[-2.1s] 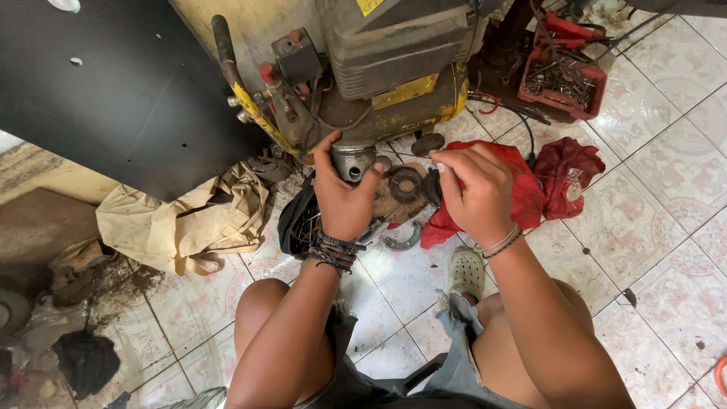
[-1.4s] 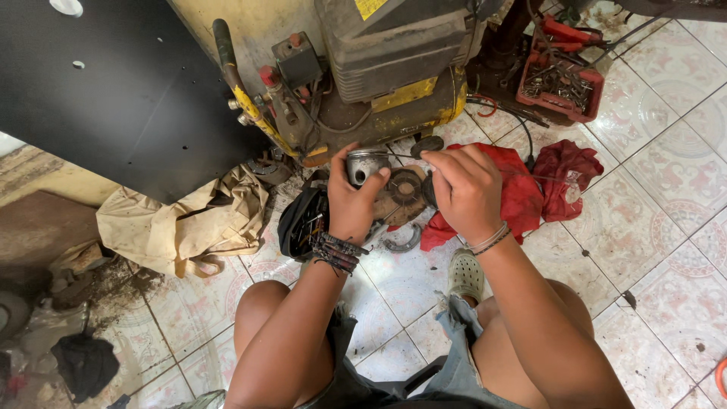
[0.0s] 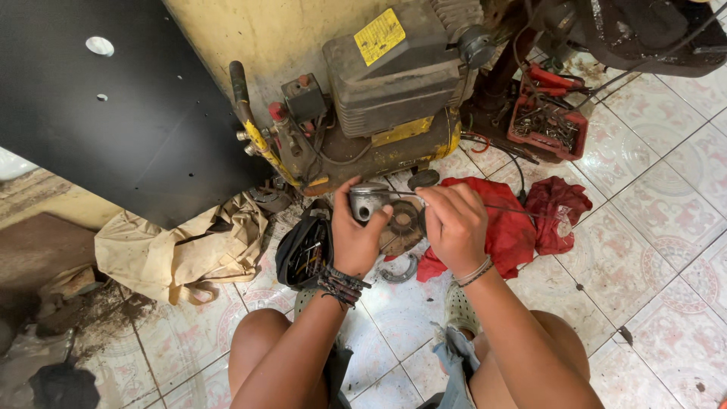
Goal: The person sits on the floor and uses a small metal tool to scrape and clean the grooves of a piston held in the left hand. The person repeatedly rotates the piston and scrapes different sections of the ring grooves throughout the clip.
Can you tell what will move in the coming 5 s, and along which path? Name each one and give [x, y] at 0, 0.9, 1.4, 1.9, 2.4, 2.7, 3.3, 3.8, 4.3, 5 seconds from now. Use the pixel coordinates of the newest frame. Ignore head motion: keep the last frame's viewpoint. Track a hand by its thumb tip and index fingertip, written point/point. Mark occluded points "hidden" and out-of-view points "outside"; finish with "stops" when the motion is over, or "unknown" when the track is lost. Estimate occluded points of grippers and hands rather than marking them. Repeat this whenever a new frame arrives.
grey metal piston: [368, 201] [371, 201] [376, 204] [375, 204] [368, 200] [361, 197] [369, 197] [387, 196] [372, 198] [372, 196]
thin hacksaw blade: [412, 194] [414, 195] [414, 199] [414, 199] [419, 195] [425, 190] [428, 188] [427, 187] [416, 194] [419, 196]
left hand: [386, 206]/[359, 178] [390, 209]/[359, 176] [394, 212]/[366, 177] [394, 213]/[365, 176] [390, 211]/[357, 174] [380, 202]/[351, 169] [389, 204]/[336, 156] [383, 210]/[377, 170] [393, 200]/[330, 155] [392, 200]/[344, 155]
right hand: [432, 196]/[416, 191] [433, 196]/[420, 194] [431, 199]/[418, 198] [431, 197]/[420, 197] [438, 196]/[427, 195] [445, 191]/[435, 191] [441, 191]/[431, 187] [441, 193]/[434, 188] [430, 197]/[422, 193] [432, 197]/[422, 194]

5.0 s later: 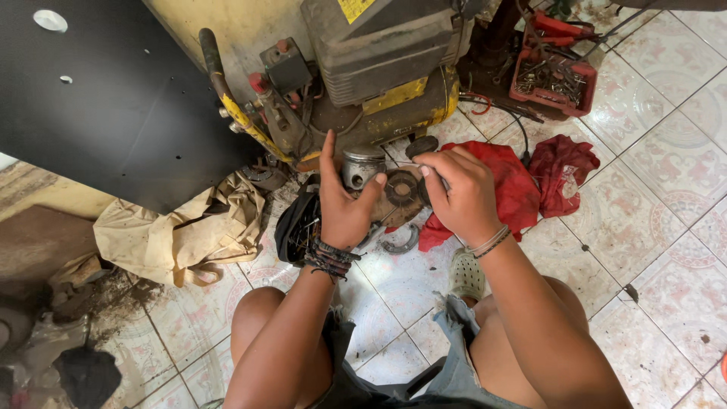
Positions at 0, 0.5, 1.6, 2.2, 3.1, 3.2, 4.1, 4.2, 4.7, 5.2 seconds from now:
left hand: [383, 171]/[330, 125] [389, 172]/[326, 127] [384, 168]/[325, 121] [384, 170]/[334, 126] [389, 178]/[343, 132] [388, 180]/[337, 132] [374, 173]/[337, 133] [375, 174]/[337, 134] [384, 177]/[329, 131] [389, 180]/[325, 132]

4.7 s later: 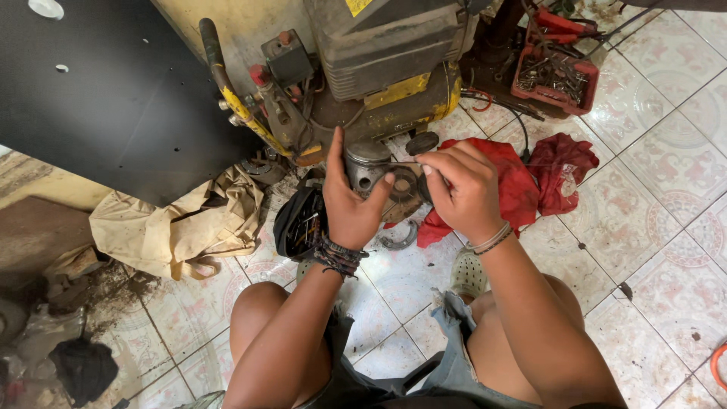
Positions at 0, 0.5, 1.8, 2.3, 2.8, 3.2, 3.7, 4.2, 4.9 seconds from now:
grey metal piston: [367, 167] [372, 169] [364, 166] [358, 163] [367, 167] [382, 171] [369, 167] [383, 174] [371, 171]
left hand: [388, 174]/[334, 125] [393, 177]/[330, 127] [383, 171]/[320, 123] [379, 165]/[309, 119] [385, 176]/[334, 122] [400, 181]/[352, 128] [385, 176]/[339, 126] [400, 182]/[353, 131] [391, 179]/[341, 132]

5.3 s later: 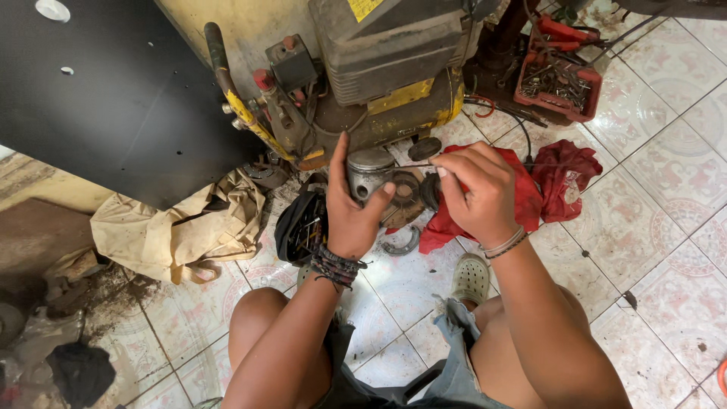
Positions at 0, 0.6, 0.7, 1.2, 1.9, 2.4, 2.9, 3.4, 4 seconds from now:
thin hacksaw blade: [420, 166] [419, 168] [413, 169] [422, 167] [421, 168] [417, 172] [418, 173] [412, 174] [408, 176]
left hand: [385, 185]/[338, 133] [387, 185]/[337, 132] [395, 189]/[345, 135] [388, 184]/[338, 132] [388, 181]/[331, 128] [391, 183]/[334, 131] [382, 176]/[320, 127] [391, 180]/[332, 129] [392, 177]/[326, 132]
right hand: [443, 163]/[433, 164] [442, 166]/[430, 166] [431, 169]/[417, 170] [445, 163]/[433, 165] [443, 167]/[432, 168] [438, 171]/[427, 172] [443, 171]/[429, 173] [433, 174]/[419, 175] [429, 178]/[415, 177]

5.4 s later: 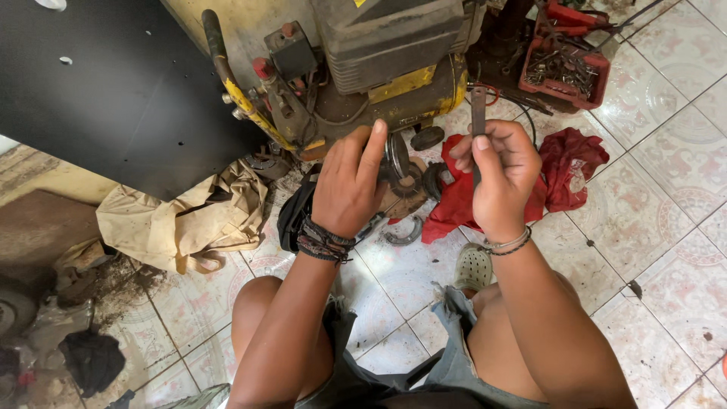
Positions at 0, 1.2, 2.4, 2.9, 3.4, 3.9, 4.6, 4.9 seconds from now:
grey metal piston: [390, 158] [377, 163] [368, 163] [372, 163] [370, 163] [376, 167] [366, 161] [368, 163]
thin hacksaw blade: [478, 127] [408, 155] [416, 155] [411, 158] [410, 160] [409, 161] [420, 154] [408, 158]
left hand: [383, 167]/[381, 123] [393, 160]/[374, 134] [382, 164]/[365, 134] [389, 166]/[366, 134] [386, 168]/[363, 136] [393, 173]/[369, 139] [382, 166]/[358, 130] [385, 167]/[359, 131]
right hand: [480, 139]/[474, 136] [412, 156]/[406, 157] [426, 156]/[438, 178] [416, 162]/[433, 177] [419, 161]/[436, 173] [410, 164]/[429, 170] [431, 157]/[440, 178] [422, 159]/[432, 179]

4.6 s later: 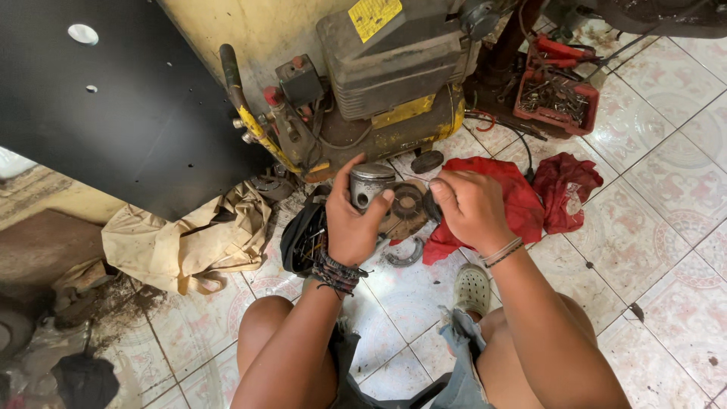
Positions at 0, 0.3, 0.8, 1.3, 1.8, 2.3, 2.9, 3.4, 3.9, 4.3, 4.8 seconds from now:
grey metal piston: [371, 185] [373, 187] [378, 192] [373, 190] [369, 188] [376, 192] [383, 194] [370, 186] [374, 181] [392, 186] [378, 185]
thin hacksaw blade: [423, 178] [412, 183] [411, 189] [412, 185] [413, 180] [410, 187] [410, 189] [412, 186] [431, 183] [429, 169] [415, 181]
left hand: [388, 189]/[364, 156] [390, 190]/[365, 156] [396, 197]/[367, 163] [392, 198]/[360, 161] [384, 192]/[357, 159] [392, 194]/[366, 159] [401, 200]/[370, 158] [386, 192]/[351, 149] [385, 191]/[348, 139] [389, 194]/[391, 149] [401, 197]/[358, 149]
right hand: [433, 181]/[442, 201] [425, 183]/[435, 202] [419, 191]/[435, 196] [421, 188]/[434, 196] [428, 182]/[438, 197] [418, 189]/[435, 201] [411, 192]/[428, 206] [424, 189]/[443, 200] [441, 177]/[444, 204] [445, 172]/[436, 209] [423, 178]/[437, 211]

